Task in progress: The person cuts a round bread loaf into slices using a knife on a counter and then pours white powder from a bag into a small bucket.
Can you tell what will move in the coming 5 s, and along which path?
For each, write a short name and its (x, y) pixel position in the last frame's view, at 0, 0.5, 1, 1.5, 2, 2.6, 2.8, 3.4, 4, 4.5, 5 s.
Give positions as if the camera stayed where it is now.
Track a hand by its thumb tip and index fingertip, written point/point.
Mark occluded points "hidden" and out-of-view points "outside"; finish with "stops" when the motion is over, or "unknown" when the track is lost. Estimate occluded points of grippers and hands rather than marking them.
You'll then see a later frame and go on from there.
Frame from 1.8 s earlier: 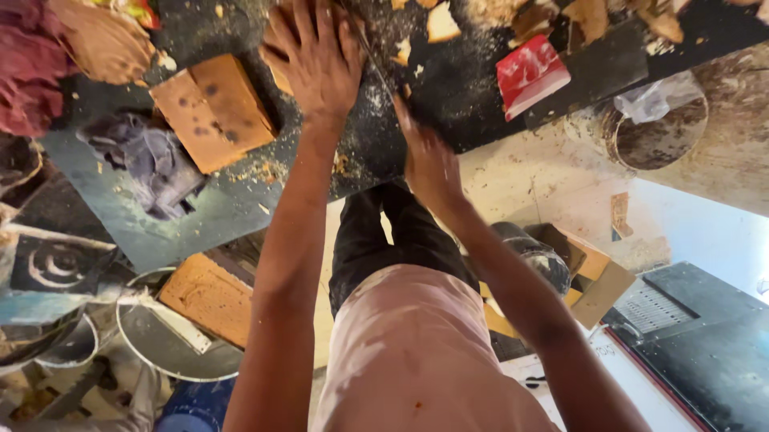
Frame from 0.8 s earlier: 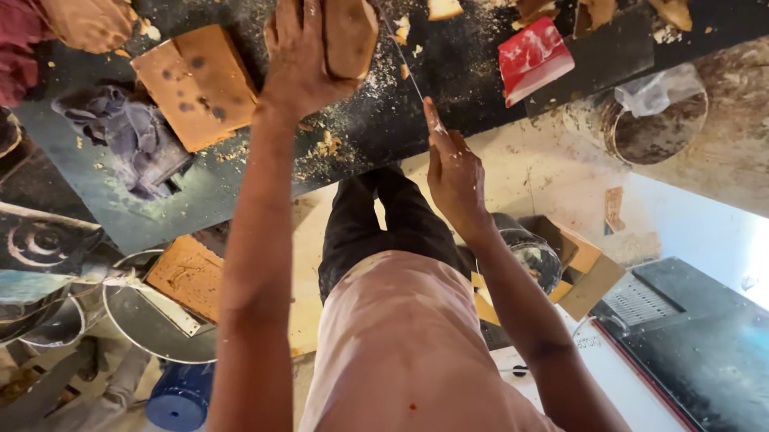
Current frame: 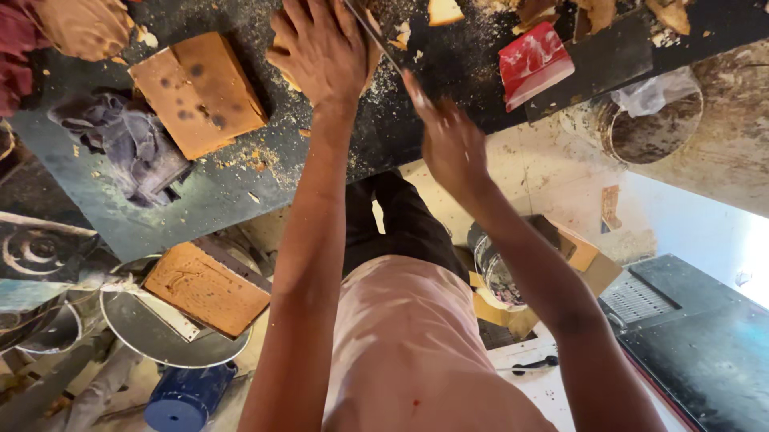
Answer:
round brown bread loaf: (329, 48) (324, 54) (326, 58) (325, 85) (321, 72) (359, 59) (345, 49) (421, 7) outside outside outside
long knife with wooden handle: (380, 42) (406, 68) (366, 85) (330, 79) (326, 66) (337, 67) (353, 59) (566, 21) (501, 9) (515, 21) (515, 37)
left hand: (340, 2)/outside (353, 26)/outside (337, 38)/(300, 6) (351, 63)/(325, 20) (359, 59)/(327, 11) (379, 60)/(352, 20) (383, 62)/(374, 39) (453, 9)/outside outside outside outside
right hand: (433, 122)/(408, 70) (440, 151)/(434, 111) (378, 138)/(378, 95) (379, 151)/(367, 110) (381, 140)/(368, 94) (386, 142)/(372, 93) (398, 142)/(390, 92) (520, 128)/(545, 93) (486, 124)/(502, 78) (504, 132)/(520, 78) (507, 135)/(522, 89)

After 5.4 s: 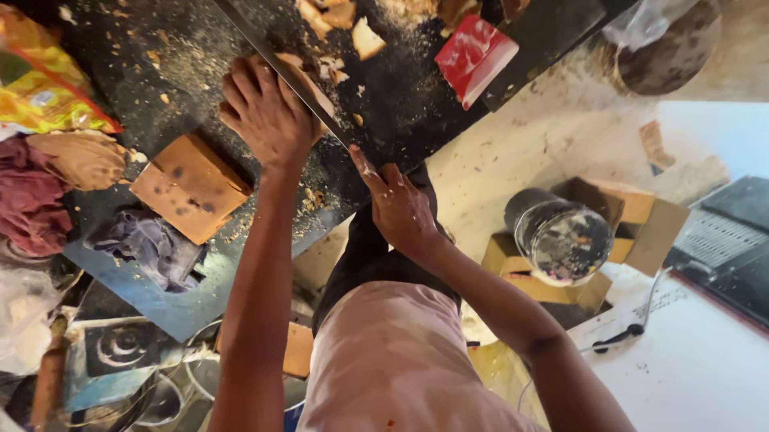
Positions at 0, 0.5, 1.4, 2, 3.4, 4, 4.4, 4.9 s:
round brown bread loaf: (279, 101) (278, 104) (295, 91) (304, 87) (294, 105) (254, 112) (266, 118) (269, 112)
long knife with wooden handle: (312, 106) (333, 118) (341, 102) (354, 121) (384, 64) (347, 77) (345, 108) (304, 121)
left hand: (286, 79)/(258, 57) (287, 80)/(257, 59) (319, 75)/(294, 40) (330, 65)/(309, 35) (295, 127)/(245, 120) (299, 105)/(220, 103) (310, 124)/(239, 87) (292, 99)/(246, 75)
right hand: (377, 193)/(356, 153) (385, 191)/(360, 145) (367, 193)/(365, 151) (370, 217)/(374, 179) (332, 94)/(332, 51) (375, 105)/(350, 67) (389, 146)/(366, 112) (373, 188)/(342, 153)

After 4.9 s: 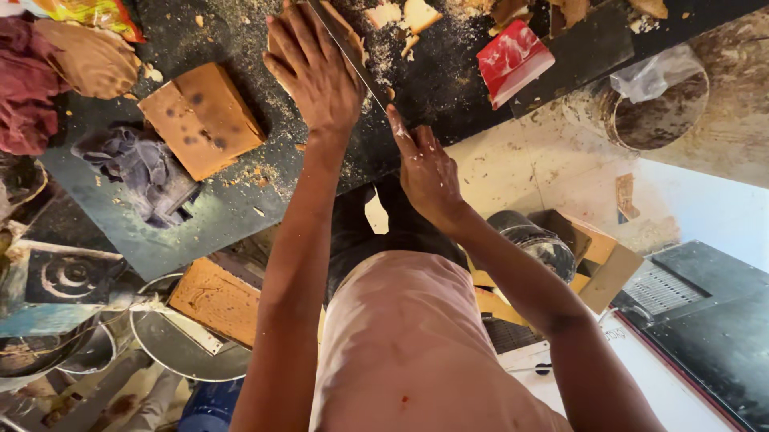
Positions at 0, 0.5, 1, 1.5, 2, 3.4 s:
round brown bread loaf: (318, 53) (317, 51) (327, 42) (335, 66) (331, 58) (352, 54)
long knife with wooden handle: (358, 70) (368, 78) (396, 102) (424, 15) (424, 15) outside
left hand: (346, 44)/(306, 6) (341, 44)/(319, 5) (355, 29)/outside (371, 83)/(319, 15) (277, 47)/(291, 19) (328, 98)/(349, 84)
right hand: (409, 155)/(392, 109) (408, 160)/(397, 113) (426, 175)/(422, 138) (400, 91)/(407, 81) (366, 68)/(379, 36) (351, 18)/(356, 2)

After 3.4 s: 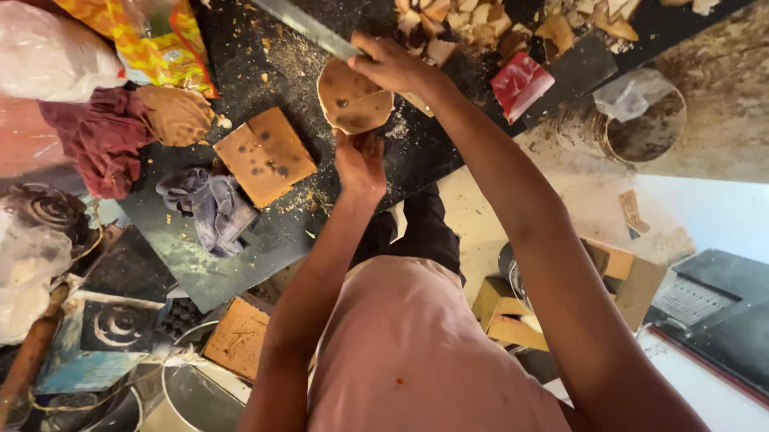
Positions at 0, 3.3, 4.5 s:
round brown bread loaf: (356, 94) (350, 145) (350, 145)
long knife with wooden handle: (327, 40) outside outside
clear plastic bag of white powder: hidden outside (723, 261)
left hand: (337, 130)/(354, 119) outside (651, 224)/(648, 211)
right hand: (354, 62)/(357, 52) outside outside

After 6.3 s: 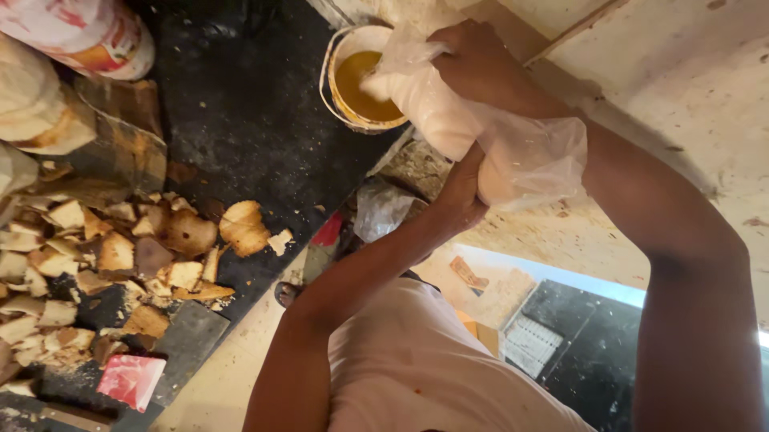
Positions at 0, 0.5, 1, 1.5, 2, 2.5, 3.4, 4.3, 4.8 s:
clear plastic bag of white powder: (469, 120) (451, 114) (443, 115) (436, 117) (405, 147) (395, 147) (374, 92) outside outside
left hand: (487, 134)/(512, 128) (479, 134)/(498, 129) (470, 135)/(488, 130) (464, 149)/(474, 138) (394, 185)/(418, 172) (317, 147)/(352, 121) (305, 28)/(303, 16) outside (168, 61)/(137, 3)
right hand: (438, 59)/(429, 47) (435, 59)/(427, 43) (428, 46)/(422, 34) (434, 51)/(433, 45) (420, 119)/(420, 96) (420, 152)/(412, 125) (414, 116)/(403, 88) outside outside

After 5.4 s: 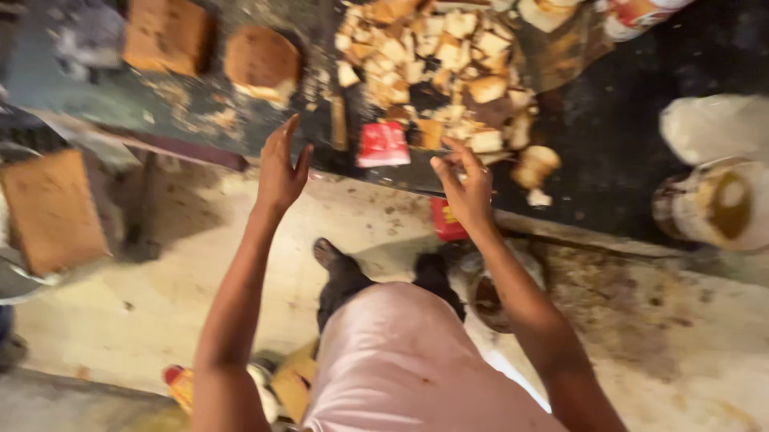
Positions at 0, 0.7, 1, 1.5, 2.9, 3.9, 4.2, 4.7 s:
round brown bread loaf: (262, 65) (270, 46) (287, 54) (330, 68) (332, 64) (334, 67) (334, 65) (334, 78)
long knife with wooden handle: (335, 72) (335, 72) (335, 72) (335, 72) (362, 38) (359, 56) (360, 72) (380, 119)
left hand: (313, 146)/(299, 116) (275, 43)/(265, 17) (294, 51)/(307, 8) (319, 81)/(303, 43) (355, 59)/(352, 33) (355, 61)/(355, 40) (358, 61)/(356, 43) (354, 88)/(364, 76)
right hand: (435, 161)/(443, 139) (272, 65)/(301, 41) (277, 86)/(307, 76) (339, 59)/(351, 43) (346, 129)/(361, 112) (351, 142)/(360, 107) (350, 147)/(362, 115) (360, 175)/(373, 152)

